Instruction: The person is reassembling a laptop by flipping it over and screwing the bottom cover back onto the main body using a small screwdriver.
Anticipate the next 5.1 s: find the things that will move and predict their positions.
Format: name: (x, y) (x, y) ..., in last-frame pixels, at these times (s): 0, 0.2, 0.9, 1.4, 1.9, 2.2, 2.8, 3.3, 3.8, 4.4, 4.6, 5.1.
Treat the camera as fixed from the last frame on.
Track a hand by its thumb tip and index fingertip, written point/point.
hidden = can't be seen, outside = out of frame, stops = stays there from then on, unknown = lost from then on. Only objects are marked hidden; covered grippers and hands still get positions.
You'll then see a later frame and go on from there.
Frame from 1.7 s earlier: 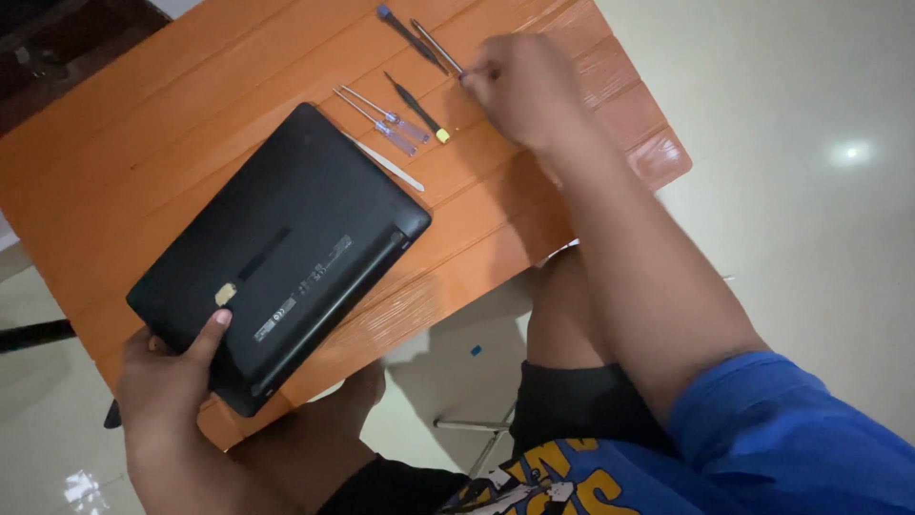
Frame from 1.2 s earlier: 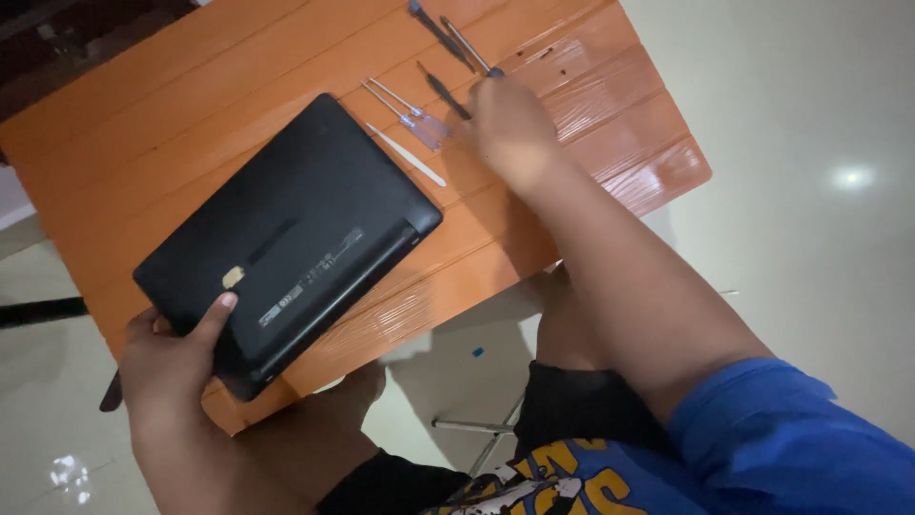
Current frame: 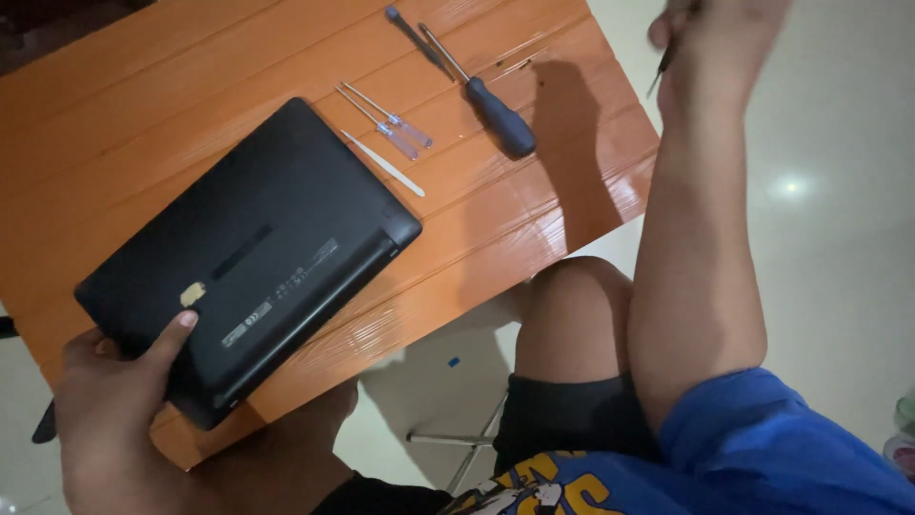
black laptop: (250, 262) (248, 261) (259, 251) (227, 265) stops
small black screwdriver with yellow cap: (672, 47) (590, 46) (548, 63) (329, 202) (166, 348) (186, 353) (254, 322) (335, 273) (297, 294) (223, 303) (270, 279) (339, 216)
tiny screw: (542, 83) (542, 83) hidden hidden hidden hidden hidden hidden (427, 196) hidden hidden hidden
left hand: (189, 314)/(104, 337) (189, 313)/(98, 336) (188, 312)/(116, 329) (263, 262)/(265, 248) (299, 307)/(318, 294) (299, 306)/(315, 294) (318, 275)/(333, 256) (317, 278)/(350, 253) (336, 266)/(348, 259) (312, 277)/(327, 266) (319, 288)/(342, 278) (337, 307)/(344, 317)
right hand: (694, 11)/(715, 3) (583, 45)/(582, 61) (556, 67)/(571, 66) (393, 175)/(397, 181) (305, 289)/(307, 283) (313, 293)/(303, 284) (339, 248)/(327, 251) (382, 215)/(378, 214) (367, 231)/(363, 227) (296, 276)/(296, 281) (310, 252)/(310, 257) (386, 184)/(386, 184)

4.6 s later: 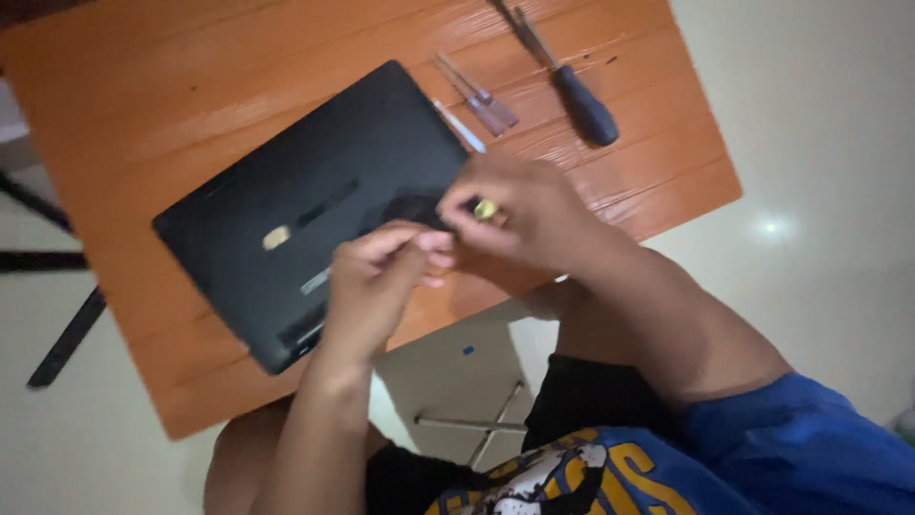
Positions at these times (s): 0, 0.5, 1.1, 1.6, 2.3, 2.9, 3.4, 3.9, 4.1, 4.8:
black laptop: (326, 215) (326, 215) (336, 206) (344, 206) (317, 205) (348, 215) (329, 230) (329, 231) (336, 231) (302, 220)
small black screwdriver with yellow cap: (483, 210) (507, 156) (405, 99) (484, 243) (447, 211) (461, 348) (461, 290) (484, 184) (485, 167) (507, 168)
left hand: (429, 244)/(448, 238) (429, 267)/(429, 279) (201, 238)/(190, 261) (285, 202)/(216, 171) (286, 245)/(213, 287) (328, 165)/(250, 98) (276, 183)/(165, 205) (278, 272)/(192, 306) (290, 290)/(190, 316) (439, 225)/(374, 153)
right hand: (443, 206)/(444, 210) (483, 157)/(482, 157) (404, 111)/(394, 110) (456, 246)/(463, 257) (421, 216)/(422, 213) (462, 351)/(461, 350) (459, 306)/(460, 295) (473, 188)/(470, 188) (460, 162)/(465, 172) (475, 181)/(473, 185)

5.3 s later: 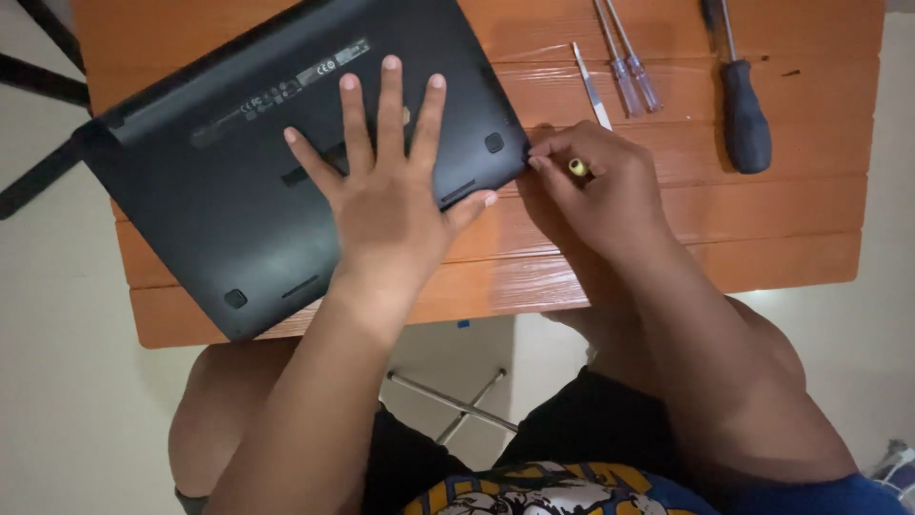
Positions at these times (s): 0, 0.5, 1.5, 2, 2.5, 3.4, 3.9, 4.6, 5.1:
small black screwdriver with yellow cap: (579, 169) (571, 174) (570, 164) (572, 171) (560, 176) (582, 173) (647, 144) (595, 152) (581, 175)
right hand: (540, 160)/(533, 158) (535, 158)/(531, 157) (531, 163)/(531, 162) (535, 161)/(531, 160) (543, 157)/(537, 166) (543, 166)/(528, 153) (693, 87)/(641, 136) (608, 113)/(585, 152) (539, 175)/(562, 174)

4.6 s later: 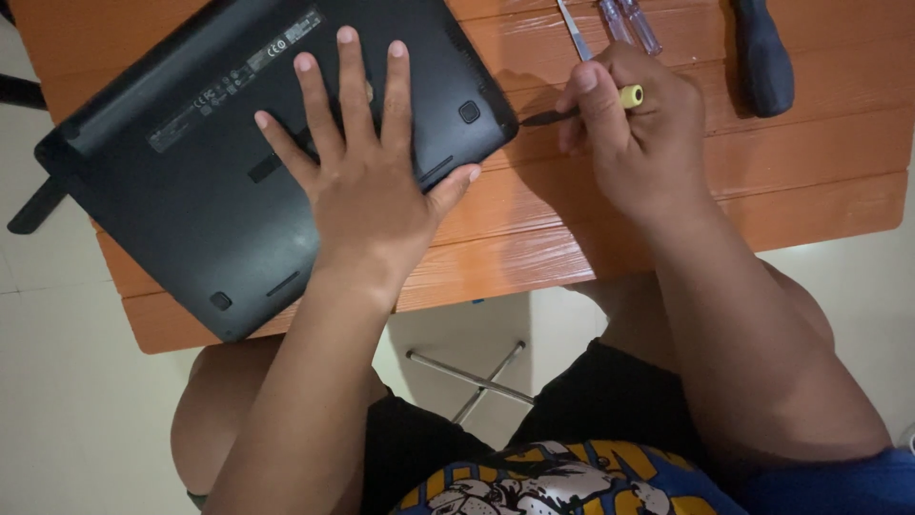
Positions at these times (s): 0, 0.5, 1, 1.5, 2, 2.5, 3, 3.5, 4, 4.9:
small black screwdriver with yellow cap: (575, 110) (563, 138) (549, 121) (556, 126) (555, 132) (547, 118) (548, 119) (552, 123) (550, 121) (543, 96)
left hand: (482, 165)/(397, 47) (472, 160)/(394, 47) (578, 152)/(578, 107) (579, 134)/(576, 122) (569, 131)/(582, 119) (565, 120)/(575, 107) (563, 119)/(574, 110) (566, 123)/(579, 111) (565, 122)/(576, 111) (564, 122)/(574, 61)
right hand: (584, 63)/(566, 112) (516, 143)/(543, 139) (550, 131)/(558, 138) (533, 124)/(553, 135) (525, 126)/(556, 127) (525, 117)/(544, 126) (525, 127)/(529, 122) (527, 121)/(560, 133) (519, 124)/(533, 122) (524, 109)/(555, 116)

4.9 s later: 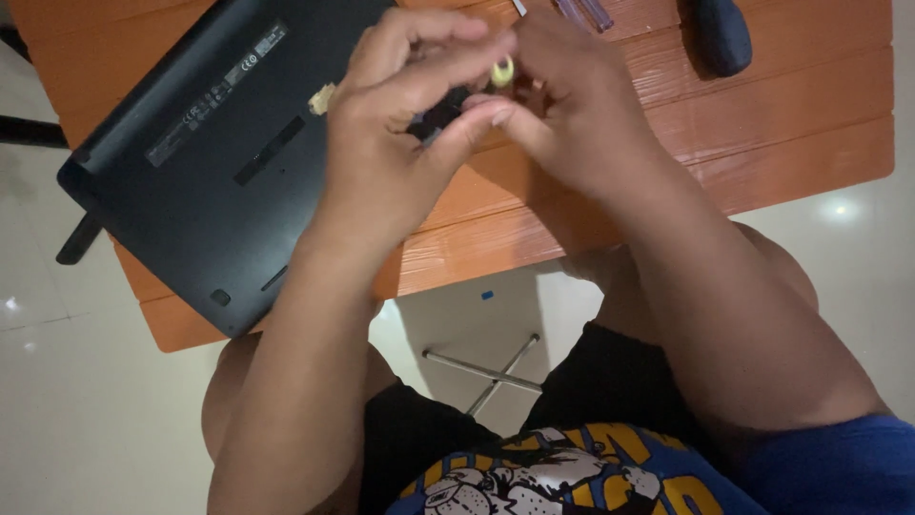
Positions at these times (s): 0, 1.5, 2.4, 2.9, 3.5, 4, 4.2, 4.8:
black laptop: (263, 147) (274, 152) (282, 138) (275, 143) stops
small black screwdriver with yellow cap: (495, 77) (562, 53) (551, 60) (543, 51) (521, 68) (521, 70) (509, 95) (495, 93)
left hand: (508, 96)/(502, 37) (444, 154)/(437, 92) (450, 151)/(447, 113) (462, 128)/(463, 81) (462, 129)/(465, 79) (464, 129)/(465, 79) (460, 129)/(466, 76) (430, 101)/(447, 68)
right hand: (479, 91)/(510, 94) outside/(566, 38) (545, 22)/(543, 63) (531, 46)/(537, 42) (502, 74)/(509, 67) (500, 76)/(506, 70) (486, 101)/(486, 94) (460, 103)/(498, 101)

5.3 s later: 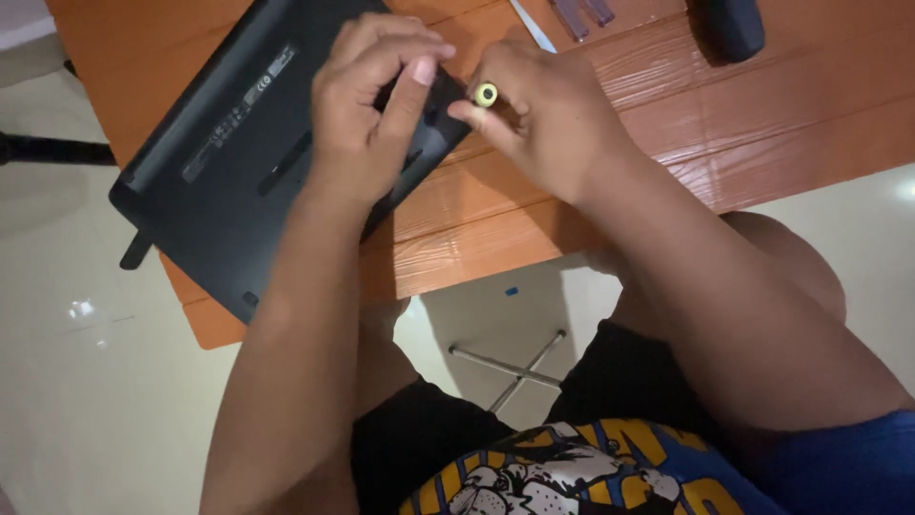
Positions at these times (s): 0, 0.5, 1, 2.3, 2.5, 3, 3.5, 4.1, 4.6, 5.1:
black laptop: (286, 160) (286, 160) (286, 160) (286, 160) (286, 160) (286, 160) (286, 160) (286, 160) (286, 160) (306, 157)
small black screwdriver with yellow cap: (483, 97) (469, 102) (470, 97) (497, 93) (496, 94) (494, 96) (496, 102) (494, 91) outside outside
left hand: (438, 73)/(454, 60) (459, 114)/(445, 67) (452, 108)/(462, 77) (518, 109)/(513, 90) (515, 108)/(511, 92) (525, 127)/(518, 104) (517, 124)/(514, 104) (509, 110)/(516, 80) outside (456, 162)/(453, 60)
right hand: (453, 109)/(497, 106) (467, 112)/(496, 117) (460, 107)/(497, 111) (467, 117)/(483, 103) (471, 107)/(487, 102) (458, 135)/(454, 109) (463, 120)/(467, 117) (471, 107)/(472, 64) outside outside

